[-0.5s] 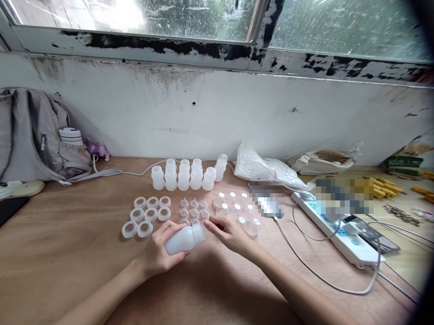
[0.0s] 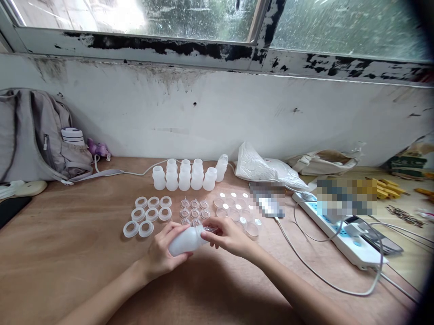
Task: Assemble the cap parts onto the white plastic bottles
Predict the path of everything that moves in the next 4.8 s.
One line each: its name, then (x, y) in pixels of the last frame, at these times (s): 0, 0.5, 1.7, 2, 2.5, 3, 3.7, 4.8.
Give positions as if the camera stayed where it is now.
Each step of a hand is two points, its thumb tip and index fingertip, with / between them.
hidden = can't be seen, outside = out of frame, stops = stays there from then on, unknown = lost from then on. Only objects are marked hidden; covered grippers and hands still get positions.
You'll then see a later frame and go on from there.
white plastic bottle: (186, 241) (192, 252) (190, 254) (187, 249) (182, 237) (178, 230) (181, 236) (182, 231)
screw ring with clear nipple: (203, 234) (209, 248) (209, 249) (205, 245) (199, 229) (195, 221) (201, 228) (199, 220)
clear dome cap: (226, 225) (226, 225) (226, 225) (226, 225) (222, 227) (210, 214) (207, 227) (204, 218)
left hand: (188, 251)/(191, 227) (188, 259)/(197, 235) (189, 264)/(198, 241) (186, 260)/(192, 233) (185, 247)/(186, 223) (183, 238)/(181, 218) (186, 247)/(186, 225) (184, 242)/(183, 219)
right hand: (202, 237)/(201, 232) (206, 262)/(207, 242) (203, 263)/(211, 265) (229, 223)/(224, 215) (226, 225)/(225, 219) (217, 215)/(215, 211) (210, 233)/(208, 226) (203, 227)/(199, 215)

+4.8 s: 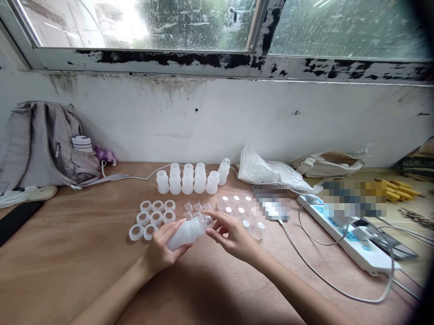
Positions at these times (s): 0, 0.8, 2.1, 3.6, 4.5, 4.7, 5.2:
white plastic bottle: (185, 234) (209, 156) (210, 169) stops
screw ring with clear nipple: (202, 223) (213, 145) (213, 162) stops
clear dome cap: (206, 221) (214, 141) (213, 159) stops
white screw ring: (150, 232) (150, 232) (158, 221) (190, 240) (188, 239) (188, 239) (192, 241)
clear silicone nipple: (199, 227) (199, 227) (199, 227) (195, 239) stops
left hand: (188, 245)/(186, 222) (177, 232)/(185, 227) (162, 221)/(162, 219) (192, 248)/(192, 232) stops
right hand: (206, 230)/(202, 218) (214, 143)/(213, 137) (214, 160)/(213, 157) (201, 243)/(189, 232) (199, 244)/(191, 237) (196, 243)/(192, 237) (194, 236)/(194, 231)

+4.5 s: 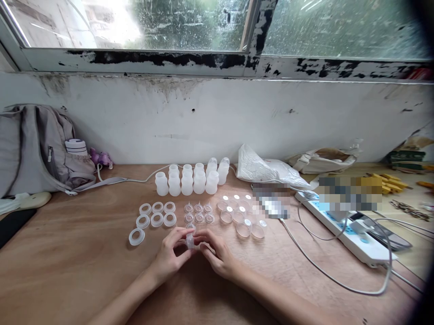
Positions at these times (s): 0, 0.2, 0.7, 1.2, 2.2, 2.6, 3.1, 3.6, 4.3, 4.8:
left hand: (194, 249)/(196, 232) (195, 251)/(196, 234) (193, 252)/(197, 232) (192, 243)/(196, 236) (191, 246)/(193, 238) (190, 245)/(193, 236) (190, 246)/(192, 239) (190, 246)/(192, 239) (190, 246)/(191, 237) (191, 245)/(191, 244)
right hand: (202, 246)/(194, 239) (199, 245)/(195, 239) (196, 238)/(196, 232) (196, 240)/(195, 239) stops

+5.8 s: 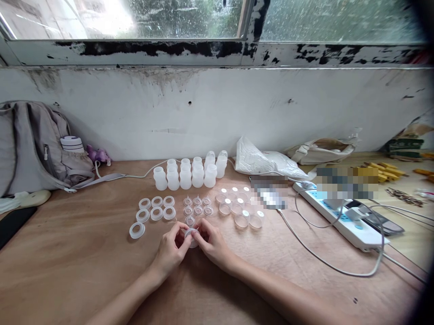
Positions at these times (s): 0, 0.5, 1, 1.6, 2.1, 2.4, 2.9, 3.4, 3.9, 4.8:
white screw ring: (191, 237) (191, 239) (191, 240) (190, 240) (187, 241) (186, 241) (189, 238) (188, 237) (172, 222) (168, 223)
clear silicone nipple: (191, 237) (191, 238) (191, 238) (191, 239) (188, 240) (189, 239) (192, 235) (189, 234) (174, 220) (168, 220)
white plastic bottle: (197, 163) (197, 163) (197, 163) (197, 163) (197, 163) (197, 163) (197, 163) (197, 163) (197, 163) (196, 151)
left hand: (191, 236)/(190, 234) (190, 236)/(190, 237) (190, 236)/(188, 237) (190, 241)/(189, 237) (189, 237)/(187, 236) (191, 237)/(187, 236) (189, 235)/(188, 231) (194, 241)/(189, 232) (178, 224)/(179, 218) (175, 222)/(173, 217)
right hand: (193, 232)/(195, 235) (193, 234)/(195, 237) (195, 239)/(191, 234) (194, 240)/(192, 238) (194, 234)/(190, 234) (194, 229)/(194, 232) (196, 226)/(198, 232) (194, 228)/(200, 238) (199, 160)/(198, 159) (197, 143)/(199, 137)

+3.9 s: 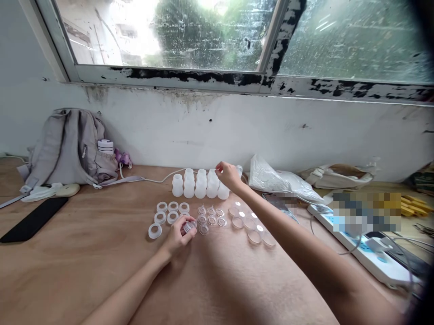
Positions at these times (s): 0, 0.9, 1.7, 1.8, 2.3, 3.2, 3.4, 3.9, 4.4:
white screw ring: (189, 227) (187, 226) (190, 226) (191, 226) (197, 231) (202, 234) stops
white plastic bottle: (212, 175) (215, 163) (215, 242) (212, 242) (210, 240) (221, 244) (220, 241) (221, 237) (221, 238)
left hand: (195, 229)/(196, 223) (194, 225)/(192, 221) (188, 221)/(191, 219) (188, 220)/(190, 219) (194, 224)/(196, 223) (201, 235)/(199, 222) (201, 233)/(201, 222) (201, 232)/(201, 225) (203, 235)/(201, 225)
right hand: (217, 171)/(216, 170) (217, 156)/(218, 151) (211, 251)/(207, 228) (207, 254)/(205, 232) (209, 253)/(207, 232) (222, 239)/(219, 240) (219, 239)/(219, 238) (219, 246)/(219, 230) (219, 247)/(219, 231)

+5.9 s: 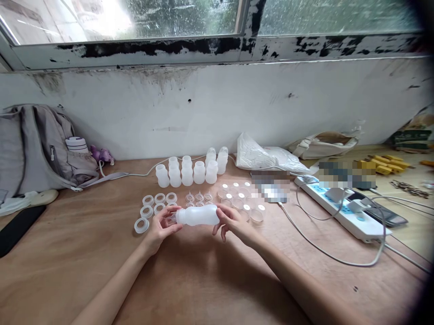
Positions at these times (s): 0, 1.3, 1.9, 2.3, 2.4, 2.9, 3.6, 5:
white screw ring: (180, 217) (179, 216) (181, 218) (184, 235) (184, 236) (186, 233) (191, 229) (184, 212)
clear silicone nipple: (172, 218) (172, 216) (174, 218) hidden hidden hidden (185, 233) (184, 204)
white plastic bottle: (201, 216) (199, 217) (200, 218) (204, 228) (205, 230) (205, 227) (208, 223) (182, 235)
clear dome cap: (243, 214) (243, 214) (243, 214) (243, 214) (243, 214) (243, 214) (243, 214) (233, 221)
left hand: (182, 225)/(181, 209) (181, 222)/(181, 208) (182, 223)/(183, 211) (193, 245)/(196, 226) (193, 244)/(196, 226) (189, 239)/(195, 222) (193, 237)/(195, 218) (177, 214)/(192, 221)
right hand: (213, 216)/(207, 204) (211, 221)/(206, 209) (209, 216)/(206, 216) (206, 233)/(209, 219) (207, 232)/(211, 221) (209, 218)/(214, 225) (213, 208)/(212, 222) (235, 219)/(230, 213)

